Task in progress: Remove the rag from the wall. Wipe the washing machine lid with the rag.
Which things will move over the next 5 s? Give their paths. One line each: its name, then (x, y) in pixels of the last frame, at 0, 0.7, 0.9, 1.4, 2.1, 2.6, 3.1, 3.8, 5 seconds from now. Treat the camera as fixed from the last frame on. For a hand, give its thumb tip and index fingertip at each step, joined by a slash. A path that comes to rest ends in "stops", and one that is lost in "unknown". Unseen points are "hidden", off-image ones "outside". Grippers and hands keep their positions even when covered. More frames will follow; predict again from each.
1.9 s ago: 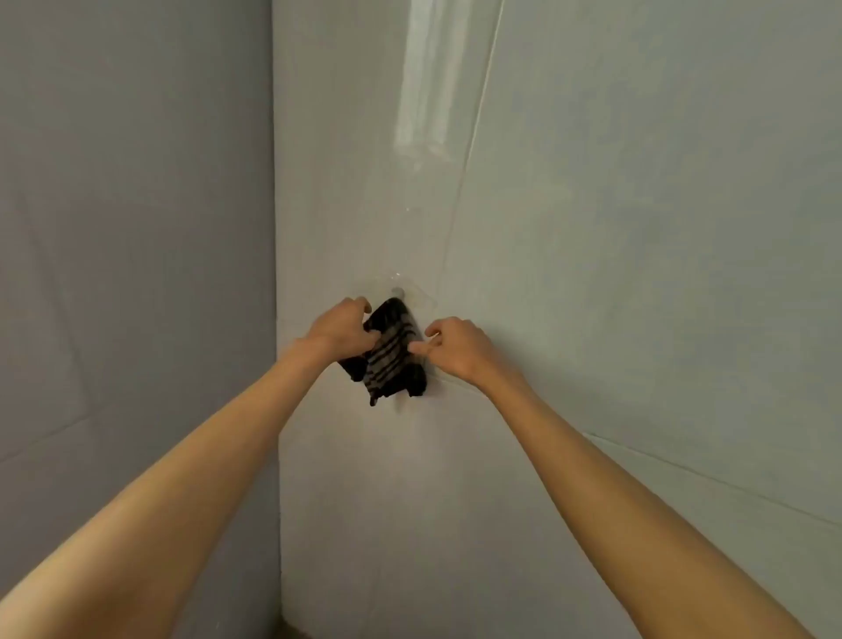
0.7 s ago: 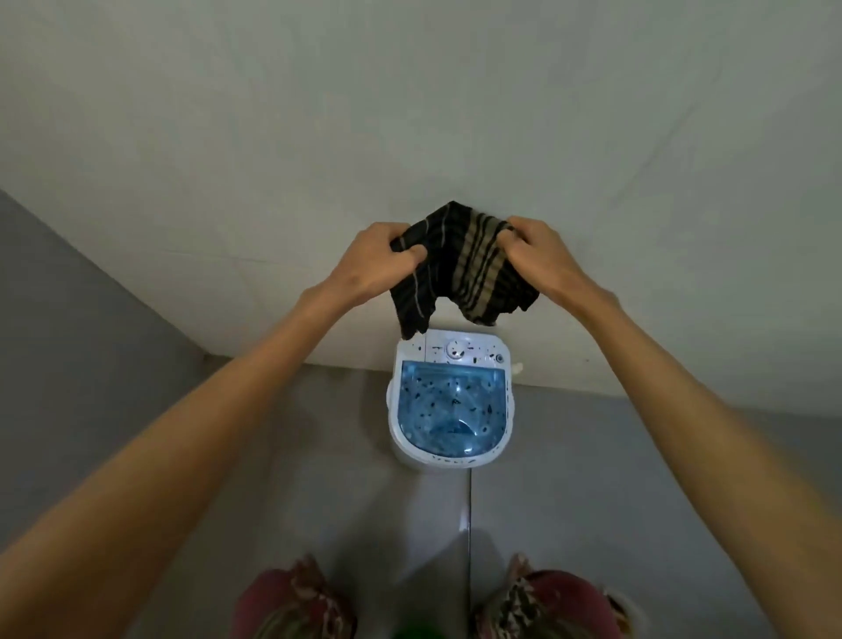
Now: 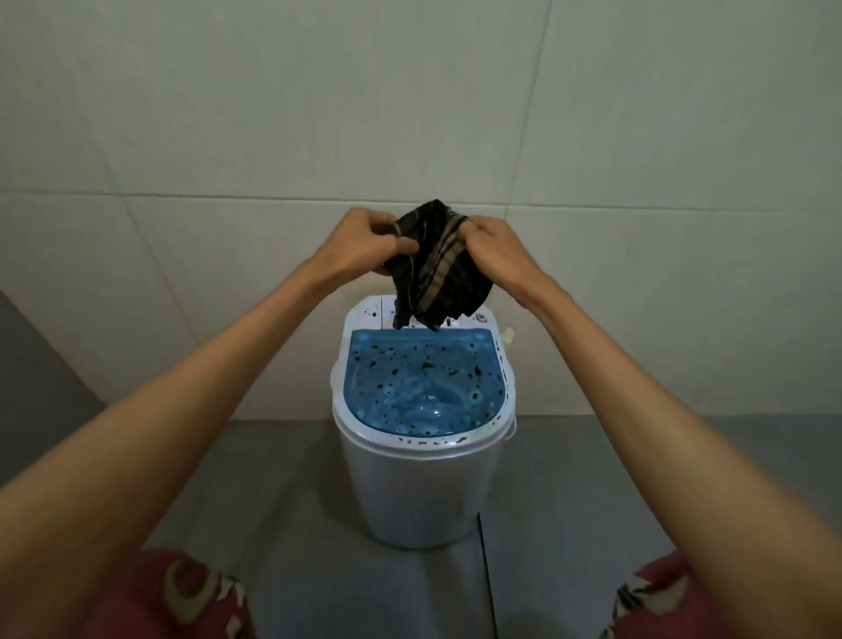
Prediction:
dark plaid rag: (435, 265) (469, 361) (449, 392) (440, 412) (469, 367) (476, 355) (480, 386) (488, 391) (413, 380)
left hand: (412, 246)/(410, 249) (429, 338)/(470, 328) (411, 364)/(411, 318) (397, 399)/(371, 345) (373, 439)/(343, 358) (367, 439)/(341, 355) (368, 440)/(341, 355) (368, 441)/(340, 356) (445, 383)/(430, 346)
right hand: (466, 230)/(462, 247) (489, 318)/(477, 317) (457, 355)/(441, 356) (435, 362)/(449, 323) (427, 360)/(454, 333) (442, 345)/(467, 325) (447, 378)/(475, 354) (461, 380)/(498, 362) (476, 365)/(478, 342)

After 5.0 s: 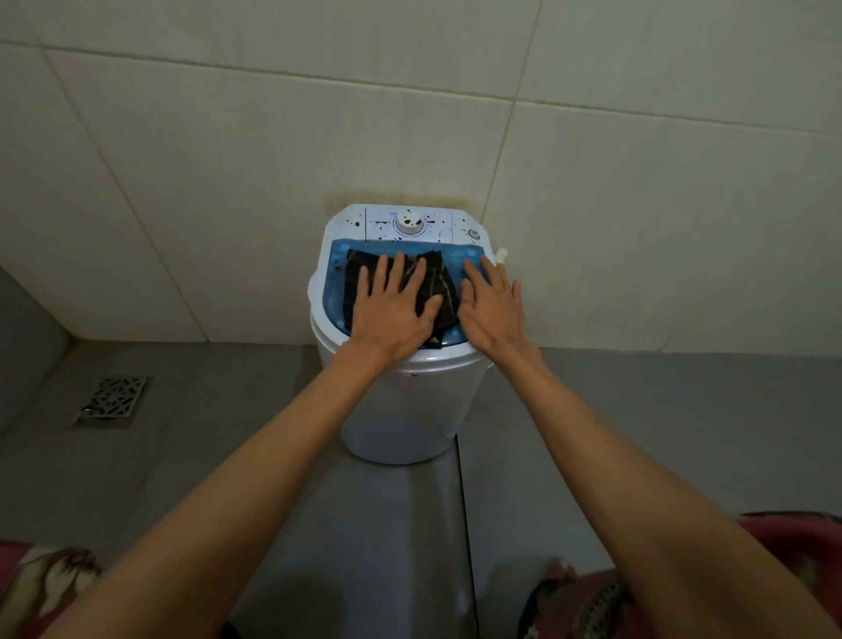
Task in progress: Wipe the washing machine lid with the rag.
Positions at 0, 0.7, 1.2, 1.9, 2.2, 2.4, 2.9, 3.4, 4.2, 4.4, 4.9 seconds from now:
dark plaid rag: (400, 294) (343, 283) (382, 315) (358, 235) (368, 266) (355, 262) (356, 237) (403, 220) (365, 230) (369, 270) (350, 267)
left hand: (435, 297)/(420, 258) (363, 282)/(335, 250) (415, 323)/(409, 280) (385, 235)/(377, 204) (399, 271)/(398, 238) (376, 261)/(371, 231) (371, 222)/(372, 213) (427, 221)/(420, 202) (384, 235)/(376, 207) (392, 278)/(392, 248) (365, 273)/(355, 245)

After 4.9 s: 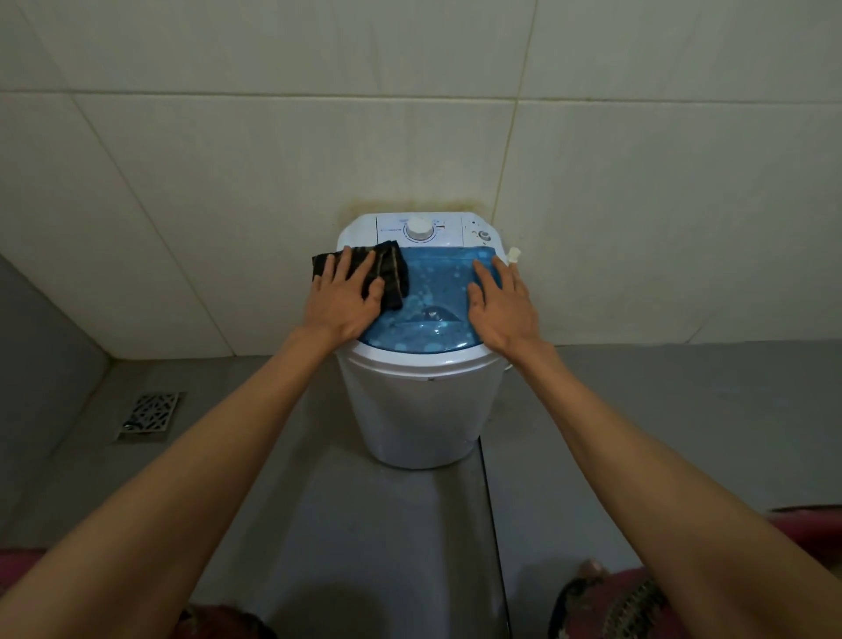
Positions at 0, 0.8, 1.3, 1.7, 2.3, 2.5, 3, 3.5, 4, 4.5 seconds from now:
dark plaid rag: (363, 275) (472, 296) (493, 262) (498, 297) (472, 232) (484, 245) (472, 252) (434, 235) (426, 244) (447, 270)
left hand: (377, 281)/(367, 254) (386, 284)/(360, 256) (397, 294)/(364, 266) (404, 298)/(366, 268) (392, 293)/(363, 251) stops
right hand: (475, 284)/(481, 261) (415, 301)/(432, 266) (484, 247)/(510, 247) (464, 295)/(491, 269) (443, 223)/(449, 206) (453, 230)/(482, 214) (438, 246)/(437, 231) (407, 222)/(408, 209) (415, 230)/(420, 222) (436, 257)/(430, 240)

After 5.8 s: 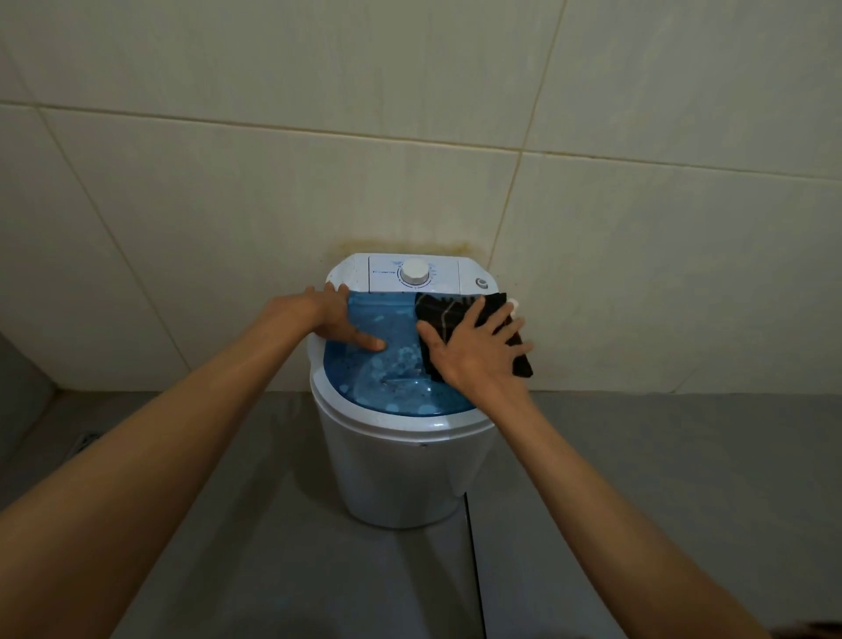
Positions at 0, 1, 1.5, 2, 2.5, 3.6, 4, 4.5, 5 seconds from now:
dark plaid rag: (470, 333) (447, 345) (458, 295) (478, 354) (461, 286) (386, 363) (375, 370) (348, 294) (325, 282)
left hand: (381, 344)/(346, 286) (381, 346)/(345, 289) (383, 344)/(347, 284) (384, 349)/(348, 287) (381, 346)/(346, 285) (344, 295)/(328, 265) (417, 358)/(391, 324) (382, 295)/(349, 264) (336, 265)/(319, 270)
right hand: (427, 322)/(487, 299) (426, 342)/(462, 307) (429, 295)/(461, 266) (461, 357)/(489, 321) (435, 286)/(453, 256) (349, 371)/(368, 322) (489, 341)/(493, 319) (474, 340)/(493, 313) (473, 342)/(492, 312)

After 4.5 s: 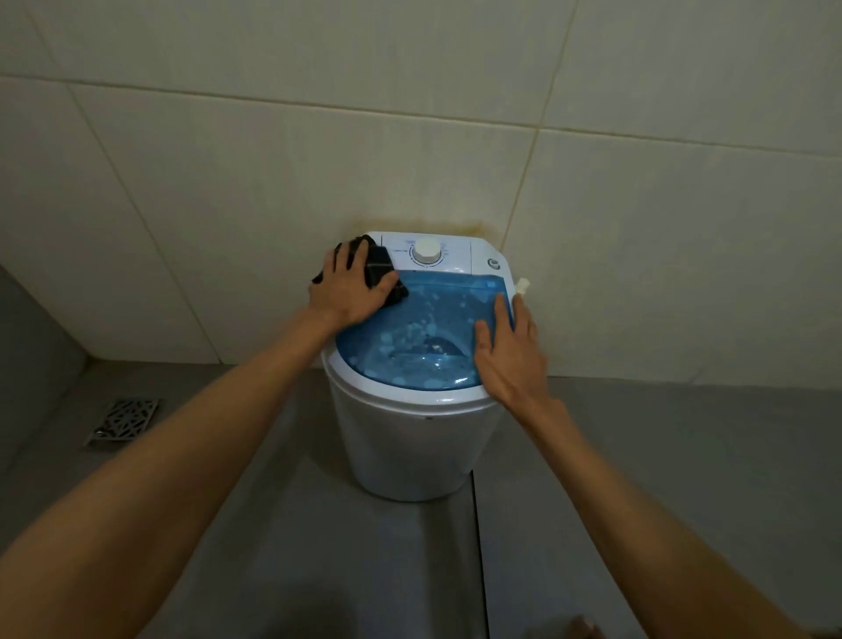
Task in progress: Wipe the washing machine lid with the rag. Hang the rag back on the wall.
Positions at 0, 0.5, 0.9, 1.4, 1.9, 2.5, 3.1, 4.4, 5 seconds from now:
dark plaid rag: (360, 271) (339, 259) (353, 287) (362, 360) (418, 375) (352, 353) (431, 315) (459, 324) (557, 400)
left hand: (393, 273)/(362, 241) (349, 242)/(333, 248) (381, 283)/(362, 254) (403, 357)/(372, 319) (470, 371)/(442, 351) (391, 341)/(375, 312) (478, 309)/(447, 264) (360, 307)/(350, 276) (336, 337)/(332, 302)
right hand: (482, 318)/(503, 292) (482, 320)/(502, 292) (480, 320)/(500, 293) (481, 320)/(501, 295) (504, 302)/(493, 309) (494, 319)/(504, 292) (526, 292)/(507, 303) (403, 334)/(406, 298) (543, 359)/(550, 378)

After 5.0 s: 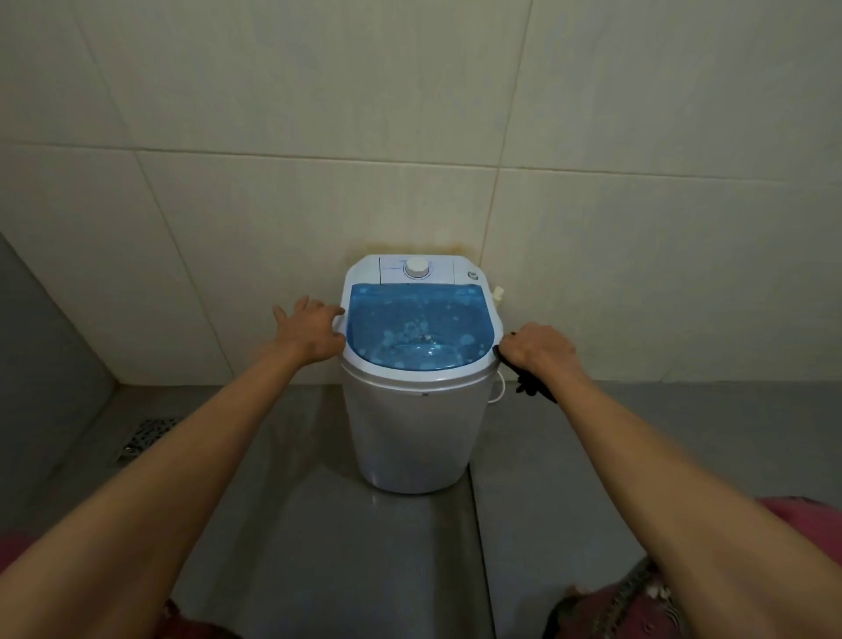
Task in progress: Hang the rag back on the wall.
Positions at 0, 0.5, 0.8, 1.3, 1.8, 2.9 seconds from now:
dark plaid rag: (526, 374) (504, 299) (461, 244) (449, 235) (423, 218) (393, 176)
left hand: (345, 334)/(341, 308) (408, 294)/(398, 256) (457, 239)/(458, 207) (432, 217)/(431, 159) (404, 179)/(397, 151) (327, 132)/(342, 112)
right hand: (513, 342)/(520, 358) (485, 234)/(481, 267) (484, 155)/(440, 195) (462, 181)/(431, 198) (465, 201)/(437, 177) (437, 135)/(441, 150)

